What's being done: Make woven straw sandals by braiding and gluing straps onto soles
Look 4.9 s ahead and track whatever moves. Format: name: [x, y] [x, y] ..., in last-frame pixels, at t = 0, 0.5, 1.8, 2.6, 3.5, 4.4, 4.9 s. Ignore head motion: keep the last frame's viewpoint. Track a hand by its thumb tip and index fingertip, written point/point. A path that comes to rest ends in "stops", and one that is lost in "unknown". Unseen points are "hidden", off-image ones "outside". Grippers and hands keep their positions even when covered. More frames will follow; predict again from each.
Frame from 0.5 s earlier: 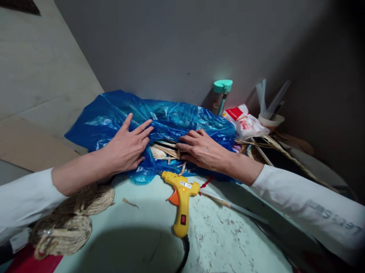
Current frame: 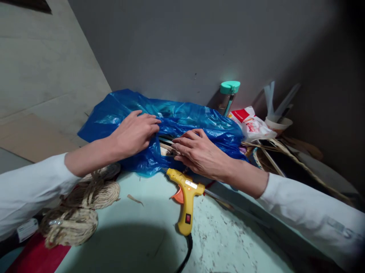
blue plastic bag: [163, 125] [163, 128] [160, 126] [160, 127] [163, 141] [150, 132] [160, 119]
bundle of loose straw strips: [167, 147] [177, 132] stops
right hand: [175, 157]/[172, 151] [186, 164]/[182, 161] [214, 169]/[210, 172] [188, 157]/[186, 162] [203, 141]/[194, 137] [204, 135]/[186, 124] [217, 134]/[206, 114]

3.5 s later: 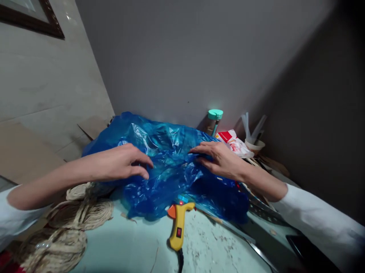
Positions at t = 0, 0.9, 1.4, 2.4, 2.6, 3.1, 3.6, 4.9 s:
blue plastic bag: [163, 159] [148, 150] [159, 138] [155, 138] [154, 136] [149, 137] [146, 137] [166, 136]
bundle of loose straw strips: [173, 151] [173, 151] [173, 151] [188, 160] [190, 159] [190, 156] [194, 157] [200, 168]
left hand: [150, 175]/[155, 172] [147, 116]/[152, 110] unknown
right hand: [195, 159]/[187, 155] [196, 154]/[181, 145] [206, 152]/[197, 135] [195, 151]/[192, 152] [197, 146]/[195, 146] [208, 147]/[205, 148] [220, 145]/[214, 144] [209, 182]/[209, 186]

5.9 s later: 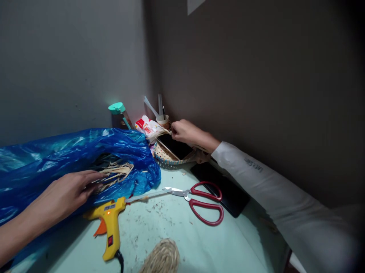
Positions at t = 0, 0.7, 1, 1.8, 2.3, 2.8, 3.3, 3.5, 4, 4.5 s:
blue plastic bag: [71, 159] [32, 194] stops
braided straw strap: [185, 142] [180, 143] [172, 171] [176, 217] [179, 230] [173, 245] outside [175, 243] outside [204, 263]
left hand: [98, 179]/[106, 176] [175, 163]/[174, 153] [198, 197]/[198, 206] outside unknown
right hand: [168, 136]/[169, 131] [166, 95]/[178, 78] [167, 100]/[199, 81] [188, 192]/[192, 188] [177, 208]/[182, 204] [161, 242]/[180, 223] outside unknown

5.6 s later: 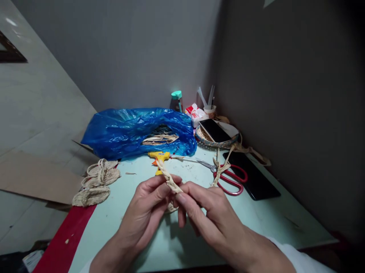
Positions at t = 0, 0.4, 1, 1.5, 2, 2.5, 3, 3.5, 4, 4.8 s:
braided straw strap: [176, 189] [191, 190] [225, 184] [228, 173] [229, 165] [246, 167] [220, 183] [184, 194] [149, 194] [163, 194]
left hand: [173, 180]/[175, 176] [194, 183]/[188, 174] [224, 169]/[221, 170] [230, 160]/[228, 165] [231, 149]/[226, 153] [233, 158]/[231, 165] [196, 159]/[204, 153] [156, 158]/[155, 152] [118, 143]/[107, 140] [127, 142]/[118, 131]
right hand: [179, 196]/[182, 222] [193, 197]/[196, 224] [228, 193]/[230, 209] [224, 176]/[232, 198] [224, 170]/[229, 193] [227, 183]/[236, 207] [218, 187]/[231, 209] [190, 202]/[201, 223] [155, 208]/[166, 231] [169, 203]/[169, 229]

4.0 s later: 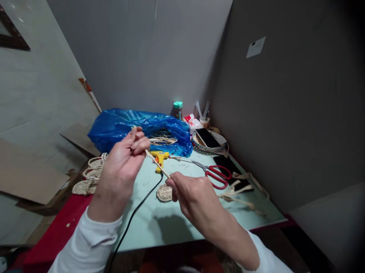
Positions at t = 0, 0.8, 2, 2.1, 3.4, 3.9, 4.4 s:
braided straw strap: [164, 172] [173, 175] [168, 183] [168, 185] [183, 193] [184, 198] [176, 196]
red-handled scissors: [210, 171] [210, 171] [206, 167] [207, 169] [209, 180] [218, 176] [203, 162]
left hand: [140, 135]/[138, 130] [145, 135]/[142, 126] [177, 155]/[178, 157] [177, 156]/[178, 159] [204, 170]/[200, 179] [200, 168]/[200, 173] [187, 168]/[185, 170]
right hand: [168, 182]/[176, 198] [178, 180]/[176, 199] [206, 169]/[206, 171] [213, 171]/[212, 172] [205, 185]/[206, 188] [215, 178]/[216, 182] [207, 163]/[207, 162]

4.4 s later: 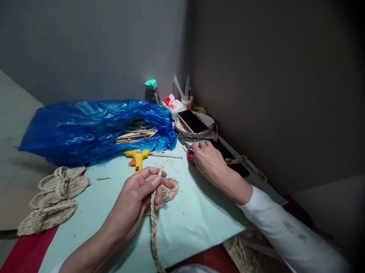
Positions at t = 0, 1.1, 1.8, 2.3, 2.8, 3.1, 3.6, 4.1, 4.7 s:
braided straw strap: [153, 224] [124, 232] [142, 224] [165, 219] [183, 227] [186, 221] [209, 212] [216, 222] [207, 223]
woven straw sole: [165, 193] [165, 193] [165, 193] [165, 193] [165, 193] [165, 193] [162, 193] [165, 184] [166, 182]
left hand: [167, 174]/[165, 177] [119, 167]/[119, 162] [133, 157]/[133, 156] [139, 157]/[138, 162] [139, 171]/[155, 168] [149, 169]/[156, 174] [158, 188]/[157, 186] [162, 185]/[157, 187] [162, 184]/[165, 176]
right hand: [196, 154]/[196, 152] [182, 153]/[184, 145] [199, 219]/[196, 217] [143, 186]/[150, 207] [156, 193]/[163, 213] [165, 188]/[168, 213] [187, 181]/[193, 200] [194, 201]/[203, 223] [185, 195]/[188, 215]

